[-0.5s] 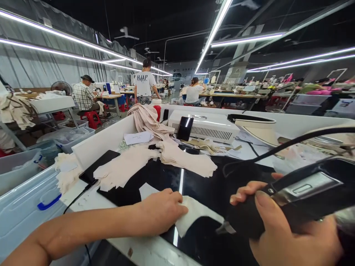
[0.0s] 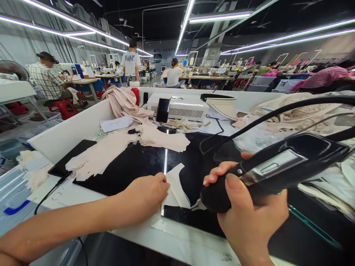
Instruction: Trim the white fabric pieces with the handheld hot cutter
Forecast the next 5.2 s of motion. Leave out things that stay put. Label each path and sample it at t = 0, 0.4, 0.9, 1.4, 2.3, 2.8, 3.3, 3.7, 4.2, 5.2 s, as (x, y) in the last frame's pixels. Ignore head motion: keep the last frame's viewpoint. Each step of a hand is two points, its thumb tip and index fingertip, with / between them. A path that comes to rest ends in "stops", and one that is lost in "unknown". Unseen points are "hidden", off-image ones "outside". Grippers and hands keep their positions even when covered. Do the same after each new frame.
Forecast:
black handheld hot cutter: (269, 171) (272, 171) (271, 172) (271, 171) (255, 158) (245, 151) (268, 172) (265, 169) (264, 169) (254, 159)
white fabric piece: (173, 188) (171, 186) (172, 183) (171, 183) (173, 184) (173, 185) (175, 209) (174, 213) (174, 213) (176, 219)
left hand: (158, 190)/(161, 195) (180, 209)/(179, 215) (183, 208)/(183, 210) (182, 214)/(185, 206) (180, 216)/(187, 208) (180, 215)/(188, 207) (187, 236)/(185, 214) (182, 220)/(182, 209) (179, 220)/(183, 209) (185, 232)/(185, 212)
right hand: (221, 163)/(239, 157) (223, 162)/(243, 160) (221, 164)/(243, 158) (222, 163)/(242, 157) (213, 153)/(230, 149) (207, 146)/(227, 145) (218, 162)/(239, 157) (216, 163)/(237, 157) (218, 161)/(238, 156) (211, 153)/(230, 151)

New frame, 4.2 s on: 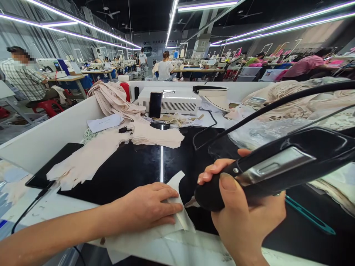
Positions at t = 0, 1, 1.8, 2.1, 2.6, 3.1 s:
black handheld hot cutter: (270, 168) (256, 156) (275, 170) (277, 172) (278, 171) (280, 170)
white fabric piece: (172, 214) (174, 220) (175, 227) (175, 226) stops
left hand: (177, 222)/(181, 208) (184, 233)/(183, 212) (163, 188)/(180, 194) (164, 190)/(178, 193) (158, 193)/(181, 203) (156, 194)/(180, 206)
right hand: (217, 162)/(237, 153) (208, 152)/(228, 147) (216, 166)/(242, 156) (224, 167)/(243, 155) (223, 166)/(244, 155) (222, 161)/(246, 154)

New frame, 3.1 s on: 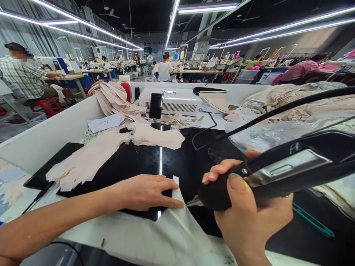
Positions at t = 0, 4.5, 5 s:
black handheld hot cutter: (280, 170) hidden (278, 130)
white fabric piece: (176, 224) (158, 136) (157, 135)
left hand: (156, 194)/(180, 206) (154, 136)/(155, 133) (152, 136)/(154, 130)
right hand: (223, 161)/(246, 154) (169, 131)/(167, 132) (165, 140)/(159, 140)

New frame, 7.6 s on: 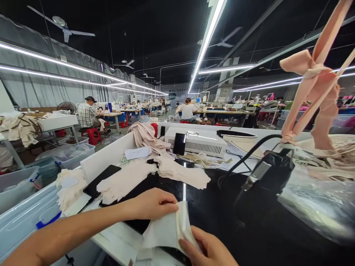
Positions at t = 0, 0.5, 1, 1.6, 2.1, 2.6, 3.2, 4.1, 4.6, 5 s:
black handheld hot cutter: (267, 176) (267, 176) (271, 183) (222, 173) (218, 176) (216, 173) stops
white fabric piece: (168, 231) (195, 251) outside outside outside outside outside outside stops
left hand: (177, 209)/(175, 214) (192, 250)/(191, 248) (199, 260)/outside (210, 265)/outside outside (208, 265)/outside outside outside/(214, 261) stops

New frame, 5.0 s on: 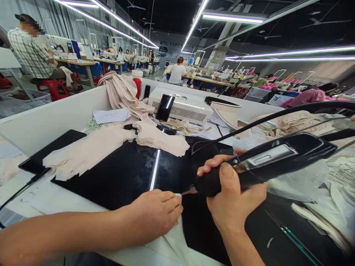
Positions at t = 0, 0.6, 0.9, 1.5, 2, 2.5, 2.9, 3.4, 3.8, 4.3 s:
black handheld hot cutter: (264, 163) (249, 162) (247, 161) (307, 190) (302, 194) (299, 196) (311, 201) (303, 208) (304, 207) (289, 197)
white fabric piece: (171, 236) (170, 235) (169, 235) (154, 187) (149, 188) (149, 187) (149, 186) (149, 187) (154, 188) (155, 187)
left hand: (179, 215)/(178, 208) (174, 215)/(177, 207) (175, 213)/(178, 206) (174, 205)/(177, 202) (179, 231)/(175, 220) (178, 229)/(177, 220) (179, 229)/(176, 220) (175, 228)/(175, 220) (167, 222)/(169, 214) (168, 220)/(169, 215)
right hand: (217, 155)/(232, 161) (211, 155)/(224, 152) (213, 154)/(226, 152) (246, 178)/(265, 175) (239, 183)/(258, 180) (238, 186)/(255, 179) (243, 186)/(260, 179) (239, 194)/(256, 182) (237, 191)/(256, 182) (235, 179)/(259, 170)

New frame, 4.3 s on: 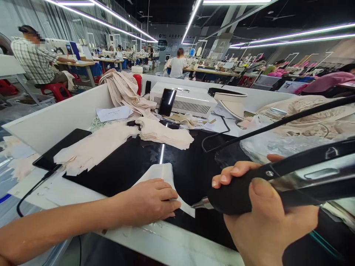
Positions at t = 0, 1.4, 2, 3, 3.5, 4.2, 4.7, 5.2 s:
black handheld hot cutter: (297, 180) (278, 178) (292, 188) (267, 152) (248, 152) (239, 154) (241, 158) (239, 161)
white fabric piece: (161, 181) (161, 181) (160, 181) (157, 205) (152, 202) (153, 203) (152, 207) (152, 208)
left hand: (175, 212)/(176, 207) (177, 212)/(178, 207) (175, 211)/(177, 206) (173, 187)/(177, 182) (171, 198)/(178, 186) (171, 199)/(176, 188) (171, 200)/(180, 187) (170, 200)/(181, 184)
right hand: (241, 166)/(266, 156) (227, 168)/(249, 156) (234, 176)/(258, 163) (225, 147)/(237, 151) (217, 147)/(226, 148) (208, 149)/(217, 151) (205, 154)/(214, 152) (203, 158)/(214, 153)

